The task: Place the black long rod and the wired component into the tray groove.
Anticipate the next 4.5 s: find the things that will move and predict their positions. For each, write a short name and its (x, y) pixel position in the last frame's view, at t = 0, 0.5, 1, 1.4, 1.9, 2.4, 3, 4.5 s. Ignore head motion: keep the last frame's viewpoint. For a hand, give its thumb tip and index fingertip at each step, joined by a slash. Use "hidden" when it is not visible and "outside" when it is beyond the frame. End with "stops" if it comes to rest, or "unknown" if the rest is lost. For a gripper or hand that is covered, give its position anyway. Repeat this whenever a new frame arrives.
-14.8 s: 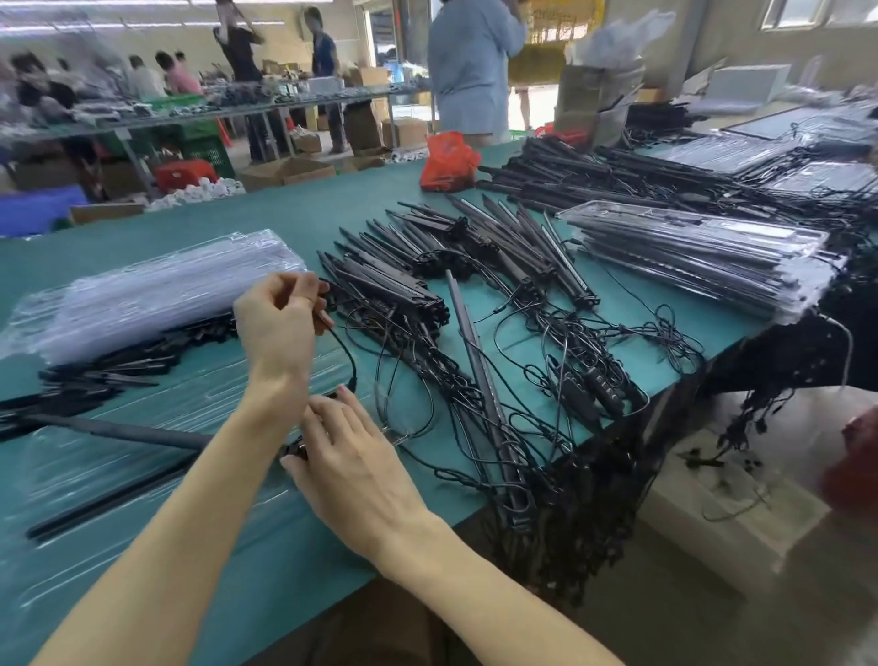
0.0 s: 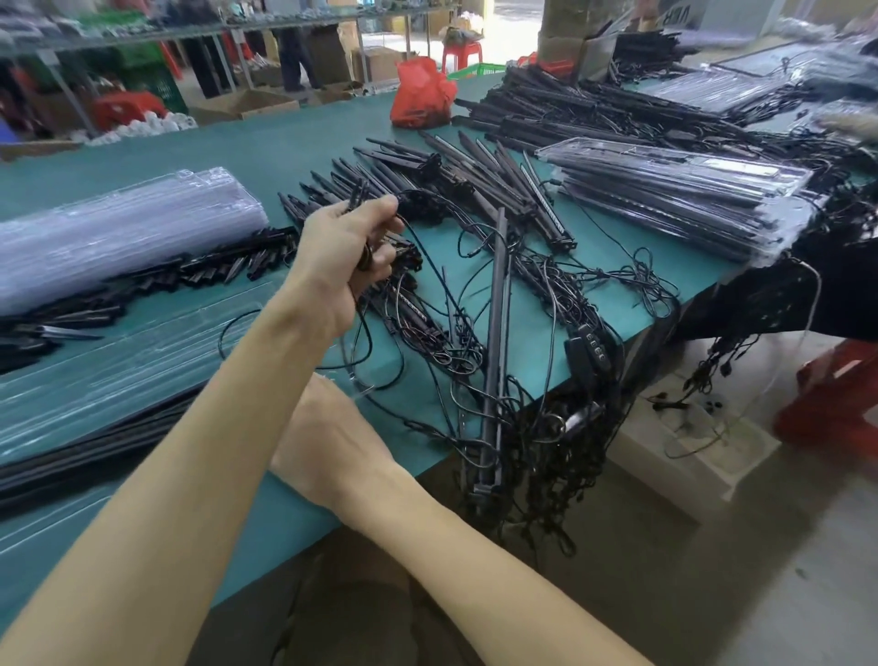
black light bars with USB cable: (130, 437) (96, 452) (104, 450) (141, 434) (32, 474) (29, 355) (167, 369) (207, 373)
left hand: (393, 204)/(388, 217) (381, 108)/(392, 137) (331, 261)/(338, 283) (202, 298)/(207, 312) (209, 432)/(197, 398) (127, 310)/(122, 282) (53, 279)/(100, 277) (39, 423)/(76, 419)

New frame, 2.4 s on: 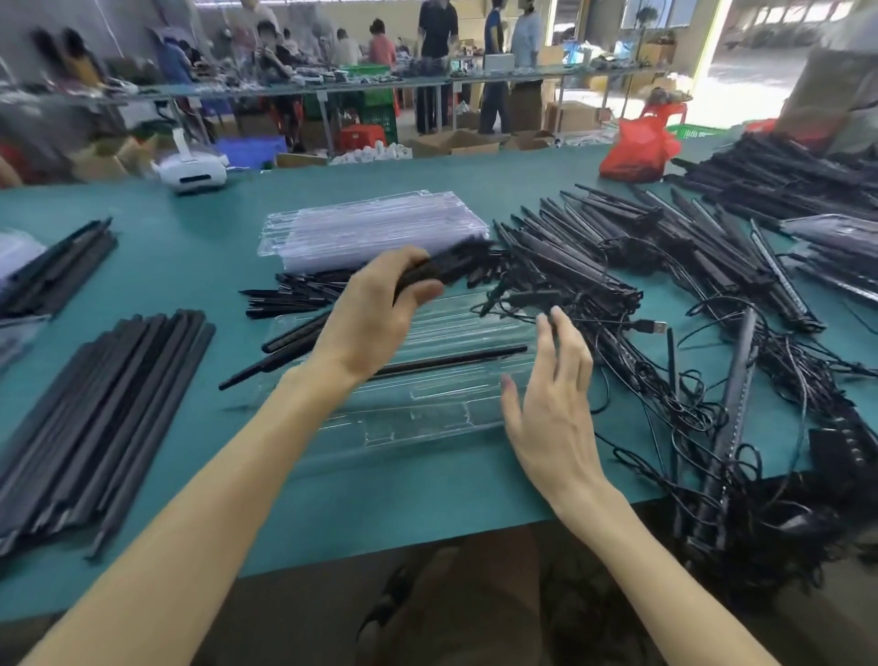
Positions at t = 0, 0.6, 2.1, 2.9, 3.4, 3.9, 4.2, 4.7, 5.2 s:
black light bars with USB cable: (368, 302) (421, 339) (464, 350) (468, 364) (461, 379) (447, 381) (433, 348) (423, 386) (426, 385)
left hand: (434, 286)/(434, 266) (375, 253)/(406, 259) (353, 352)/(366, 357) (337, 345)/(354, 374) (380, 400)/(385, 392) (386, 374)/(394, 430) (373, 363)/(363, 376) (365, 391)/(365, 374) (378, 383)/(376, 376)
right hand: (510, 374)/(550, 323) (483, 389)/(504, 346) (559, 342)/(517, 374) (561, 340)/(518, 372) (556, 339)/(532, 362) (547, 345)/(524, 333) (550, 340)/(534, 333) (543, 343)/(531, 346) (537, 354)/(528, 350)

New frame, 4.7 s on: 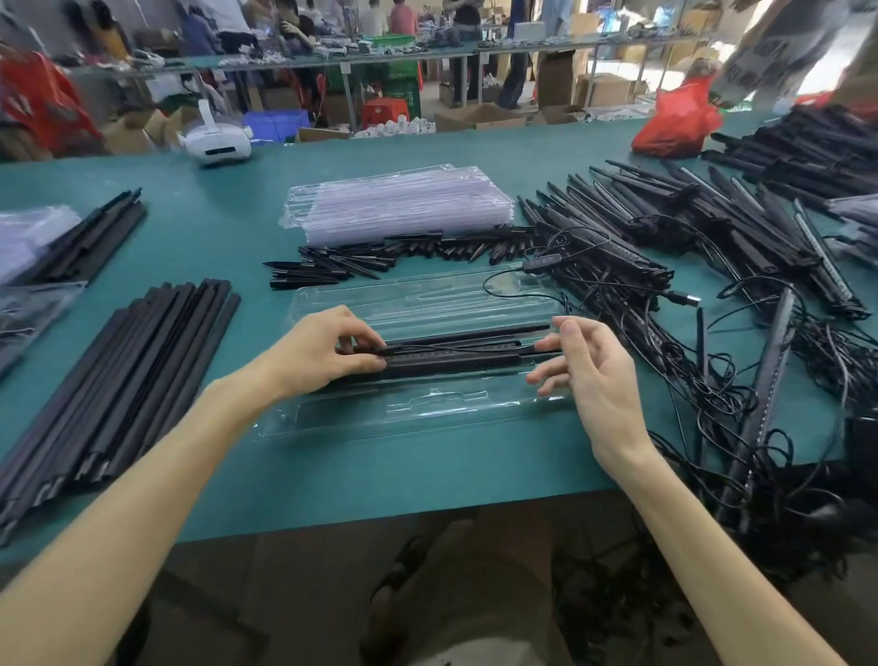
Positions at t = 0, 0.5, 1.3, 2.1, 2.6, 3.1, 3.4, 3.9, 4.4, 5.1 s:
black light bars with USB cable: (442, 361) (445, 360) (442, 358) (437, 360) (426, 360) (426, 359) (428, 358) (431, 358) (428, 358) (421, 357)
left hand: (384, 364)/(385, 347) (398, 357)/(396, 350) (411, 360)/(405, 349) (400, 362)/(392, 352) (388, 344)/(392, 340) (391, 346)/(398, 340) (401, 356)/(401, 343) (397, 341)/(402, 343) (395, 352)/(400, 344) (305, 295)/(318, 296)
right hand: (567, 321)/(554, 324) (559, 332)/(550, 328) (558, 333)/(551, 329) (557, 336)/(550, 330) (556, 335)/(549, 329) (554, 338)/(548, 330) (537, 349)/(526, 336) (527, 361)/(512, 352) (528, 366)/(516, 353) (513, 376)/(502, 365)

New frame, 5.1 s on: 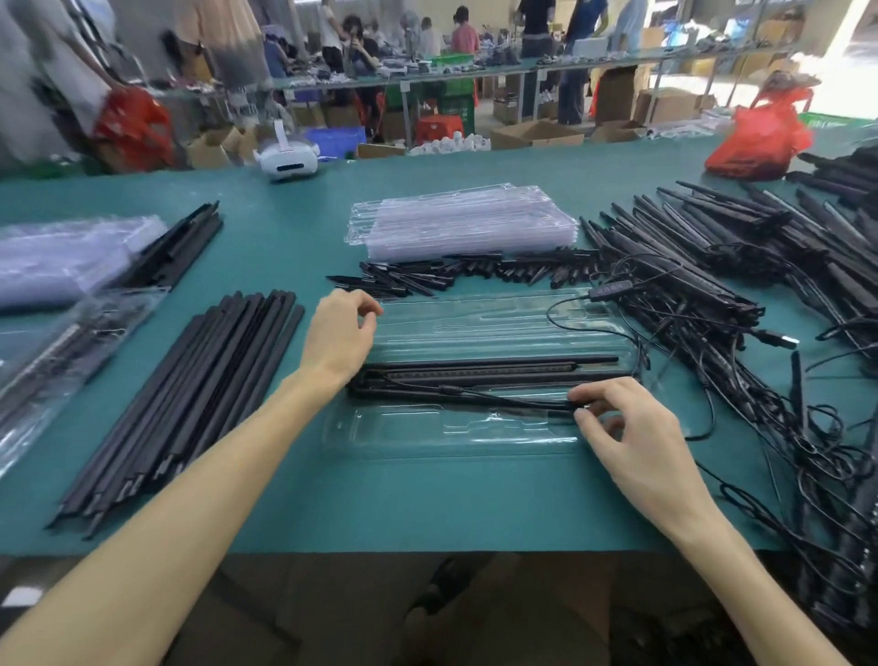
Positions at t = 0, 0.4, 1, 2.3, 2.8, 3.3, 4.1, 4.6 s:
black light bars with USB cable: (483, 383) (489, 383) (566, 311) (628, 324) (630, 327) (617, 318) (505, 377) (501, 385)
short black stake: hidden hidden hidden hidden (572, 386) (540, 393) hidden hidden
left hand: (369, 312)/(381, 314) (388, 303)/(401, 306) (334, 311)/(354, 303) (422, 271)/(419, 265) (591, 393)/(582, 378) (527, 371)/(529, 369) (456, 366)/(459, 358) (456, 390)/(461, 370)
right hand: (580, 411)/(568, 399) (562, 412)/(556, 403) (645, 364)/(639, 352) (625, 364)/(632, 362) (629, 365)/(637, 363) (674, 355)/(666, 344) (601, 384)/(580, 377) (576, 387)/(570, 380)

